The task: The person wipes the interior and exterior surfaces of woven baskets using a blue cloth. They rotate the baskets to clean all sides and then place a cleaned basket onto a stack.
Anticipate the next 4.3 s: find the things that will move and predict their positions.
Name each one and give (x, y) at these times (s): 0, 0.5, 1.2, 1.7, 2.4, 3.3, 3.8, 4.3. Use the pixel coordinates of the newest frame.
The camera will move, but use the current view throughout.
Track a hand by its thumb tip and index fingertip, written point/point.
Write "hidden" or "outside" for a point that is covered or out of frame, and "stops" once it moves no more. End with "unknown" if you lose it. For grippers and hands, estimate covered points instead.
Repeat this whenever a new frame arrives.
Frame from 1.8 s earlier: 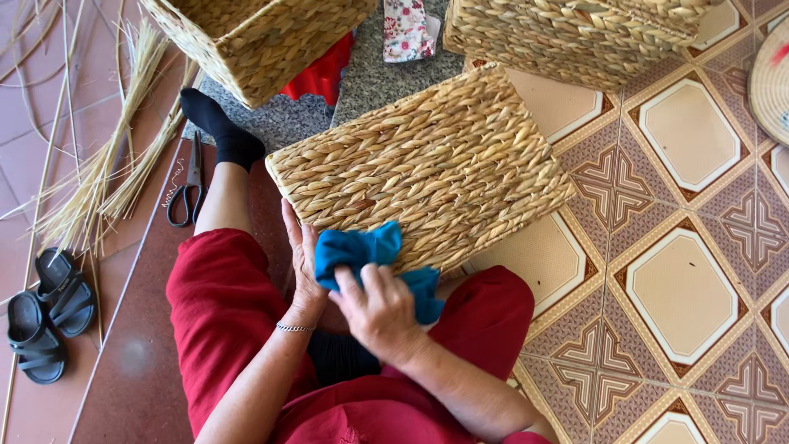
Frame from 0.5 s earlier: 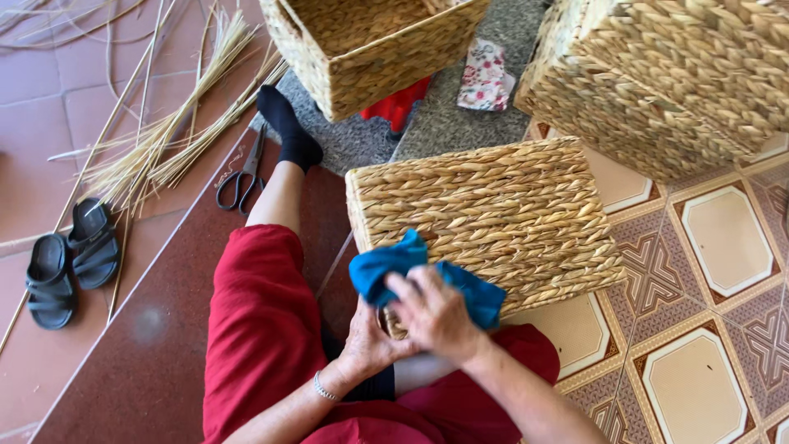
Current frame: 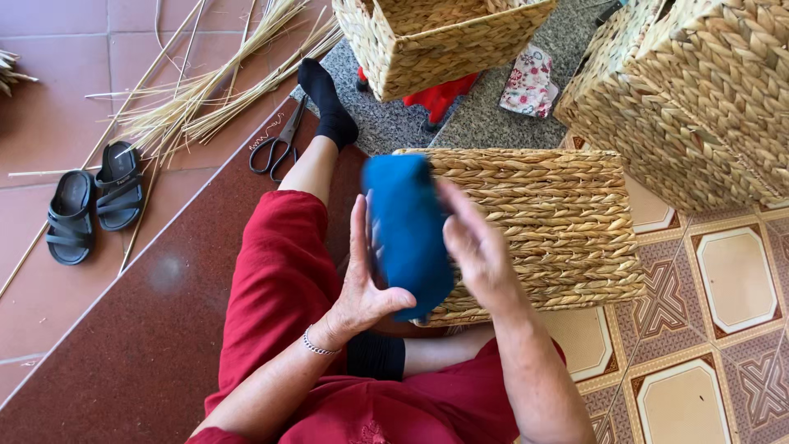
blue cloth: (407, 232) (402, 283) (396, 270) (424, 179) (447, 143) (436, 212) (427, 203) (399, 285)
rectangular woven basket: (518, 232) (518, 225) (527, 222) (545, 213) (545, 202) (559, 211) (570, 215) (576, 222)
left hand: (408, 290)/(353, 202) (406, 284)/(389, 249) (402, 261)/(397, 242) (419, 170)/(418, 159) (448, 150)/(438, 121) (442, 209)/(429, 181) (433, 184)/(436, 171) (401, 268)/(409, 265)
right hand: (457, 219)/(449, 187) (446, 308)/(465, 259) (443, 292)/(464, 250) (465, 254)/(491, 222) (466, 250)/(491, 219) (466, 248)/(490, 216) (465, 246)/(495, 214) (480, 256)/(501, 220)

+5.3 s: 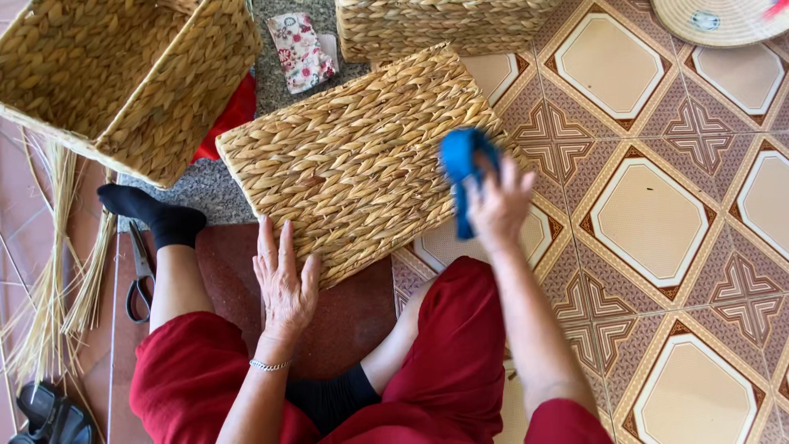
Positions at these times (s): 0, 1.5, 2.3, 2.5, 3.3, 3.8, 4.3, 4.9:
blue cloth: (466, 166) (336, 233) (537, 150) (570, 93) (253, 191) (494, 67) (253, 217) (471, 49)
rectangular woven basket: (367, 164) (376, 159) (377, 173) (389, 189) (361, 141) (336, 152) (356, 129) (343, 158)
left hand: (318, 258)/(286, 222) (330, 282)/(282, 240) (341, 290)/(262, 240) (315, 284)/(231, 234) (302, 246)/(236, 192) (326, 258)/(222, 185) (257, 228)/(213, 211) (307, 247)/(218, 203)
right hand: (459, 176)/(472, 158) (318, 262)/(311, 242) (573, 129)/(561, 110) (591, 82)/(596, 62) (243, 238)/(222, 212) (484, 60)/(500, 42) (205, 294)/(188, 278) (448, 56)/(453, 38)

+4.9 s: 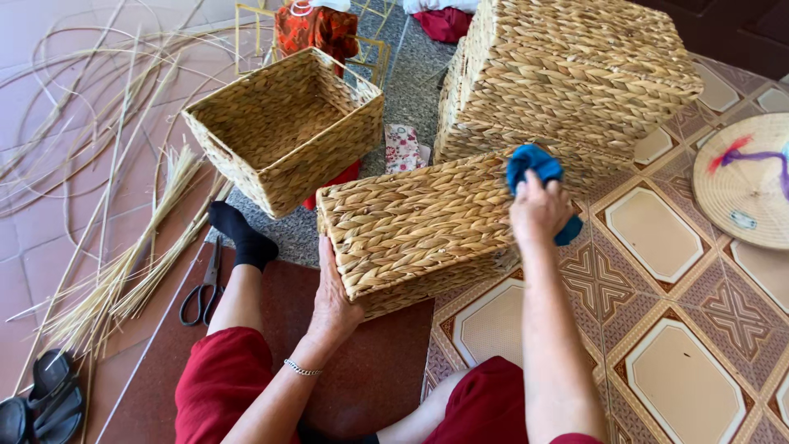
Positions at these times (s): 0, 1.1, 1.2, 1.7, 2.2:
blue cloth: (539, 183) (486, 186) (409, 205) (517, 183) (387, 230)
rectangular woven basket: (429, 232) (448, 223) (454, 218) (433, 227) (451, 223)
right hand: (520, 183)/(526, 172) (458, 196)/(467, 181) (386, 224)/(385, 206) (515, 195)/(519, 179) (362, 247)/(369, 229)

